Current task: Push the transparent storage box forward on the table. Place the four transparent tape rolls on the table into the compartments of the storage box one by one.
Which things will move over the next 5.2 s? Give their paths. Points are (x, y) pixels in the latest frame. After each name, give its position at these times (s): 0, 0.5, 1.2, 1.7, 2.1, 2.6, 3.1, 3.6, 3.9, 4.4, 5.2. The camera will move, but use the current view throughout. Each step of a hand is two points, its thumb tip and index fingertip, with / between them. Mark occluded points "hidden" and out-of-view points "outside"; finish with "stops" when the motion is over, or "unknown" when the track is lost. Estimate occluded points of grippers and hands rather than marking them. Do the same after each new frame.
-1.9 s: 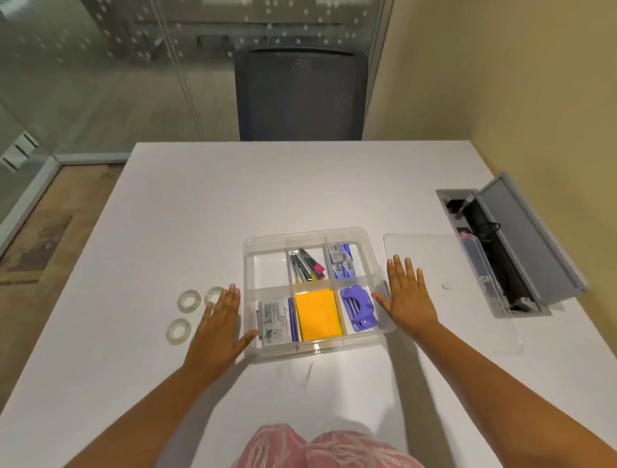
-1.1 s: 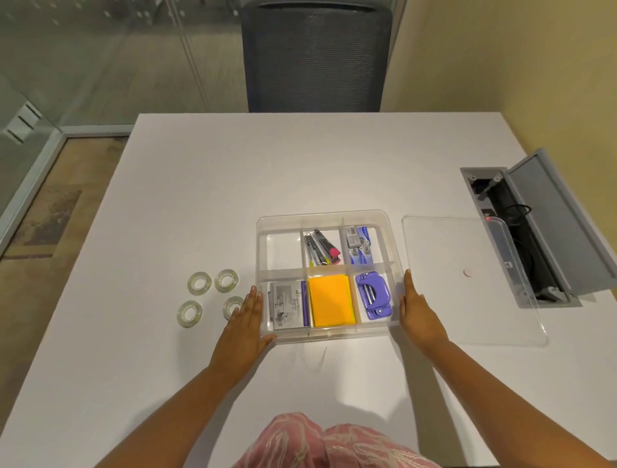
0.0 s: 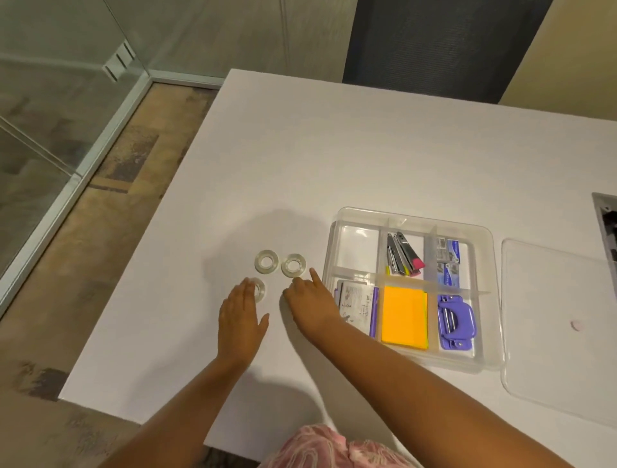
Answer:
transparent tape roll: (255, 290) (255, 290) (254, 289) (254, 288) (275, 289) (315, 277) (349, 248) (349, 235) stops
left hand: (266, 315)/(250, 282) (264, 308)/(242, 282) (261, 304)/(243, 284) (259, 304)/(243, 284) (282, 301)/(268, 279) (324, 288)/(306, 243) (339, 274)/(320, 225) (269, 279)/(258, 247) (272, 277)/(258, 247) (274, 285)/(240, 256) (275, 296)/(240, 259)
right hand: (300, 301)/(294, 289) (296, 298)/(285, 286) (363, 244)/(356, 222) (354, 247)/(355, 227) (310, 279)/(302, 254) (319, 291)/(310, 252) (344, 264)/(344, 232) (364, 244)/(355, 226) (361, 244)/(360, 224) (288, 273)/(280, 249) (293, 266)/(297, 239)

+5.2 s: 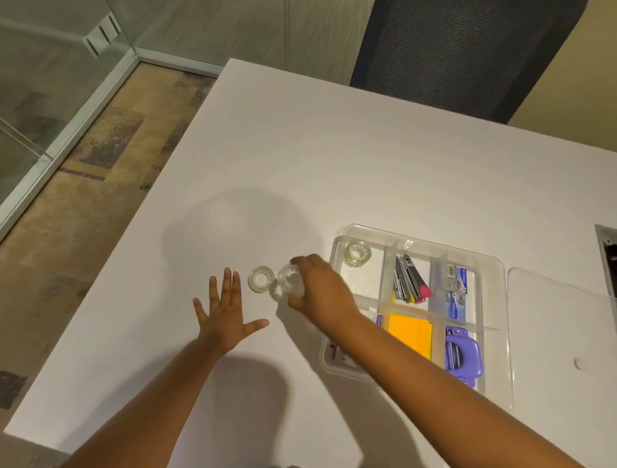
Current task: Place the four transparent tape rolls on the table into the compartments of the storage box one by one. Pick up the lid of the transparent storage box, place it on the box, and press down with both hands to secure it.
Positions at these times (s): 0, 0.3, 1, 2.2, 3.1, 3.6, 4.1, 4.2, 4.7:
transparent tape roll: (290, 280) (368, 257) (352, 280) hidden hidden hidden hidden hidden hidden
transparent tape roll: (261, 279) (261, 279) (261, 279) (319, 258) (352, 280) stops
left hand: (268, 318)/(231, 273) (269, 318)/(232, 273) (268, 318)/(229, 273) (269, 321)/(231, 274) (268, 320)/(230, 274) (268, 322)/(232, 273) (344, 306)/(352, 297) (385, 320)/(395, 315) (489, 367)/(502, 345)
right hand: (293, 291)/(298, 259) (359, 268)/(375, 249) (358, 277)/(364, 271) (317, 271)/(316, 241) (341, 277)/(361, 287) (374, 273)/(384, 259) (518, 372)/(522, 353) (535, 388)/(540, 371) (508, 428)/(521, 403)

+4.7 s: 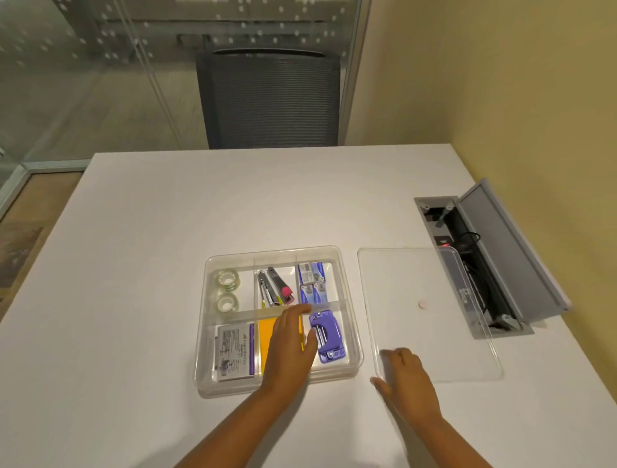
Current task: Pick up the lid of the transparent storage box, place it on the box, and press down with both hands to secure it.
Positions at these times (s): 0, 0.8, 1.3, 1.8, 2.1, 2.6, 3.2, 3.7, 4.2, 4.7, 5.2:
transparent box lid: (426, 310) (438, 290) (424, 211) (322, 245) (293, 282) (279, 305) (280, 313) (280, 313) (281, 314) (280, 315) (281, 321)
left hand: (311, 329)/(314, 308) (317, 325)/(315, 302) (280, 295)/(278, 273) (195, 257)/(180, 242) (171, 285)/(183, 284) (179, 322)/(186, 321) (191, 341)/(193, 347) (199, 339)/(196, 353) (196, 341)/(200, 360) (199, 332)/(197, 344) (239, 277)/(220, 253)
right hand: (372, 377)/(382, 352) (412, 325)/(419, 323) (444, 232)/(452, 244) (428, 165)/(441, 176) (368, 196)/(372, 199) (335, 266)/(338, 262) (338, 280)/(341, 267) (344, 302)/(348, 322) (345, 303)/(343, 328) (341, 297)/(349, 305) (304, 262)/(320, 237)

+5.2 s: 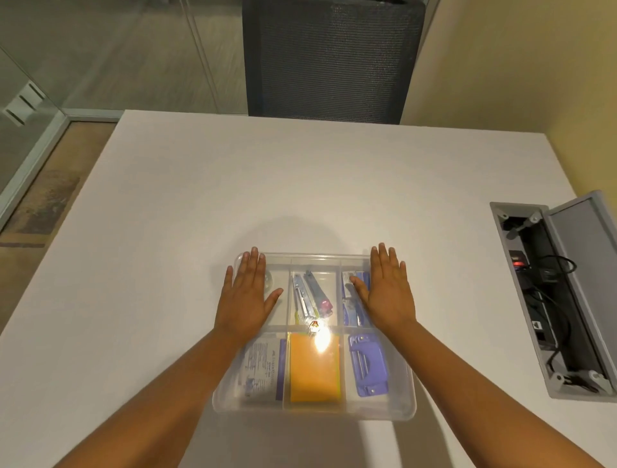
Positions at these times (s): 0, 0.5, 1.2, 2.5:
left hand: (279, 287)/(258, 252) (279, 287)/(259, 254) (270, 350)/(249, 311) (300, 421)/(304, 368)
right hand: (355, 274)/(377, 245) (355, 276)/(376, 249) (374, 346)/(397, 309) (324, 424)/(320, 364)

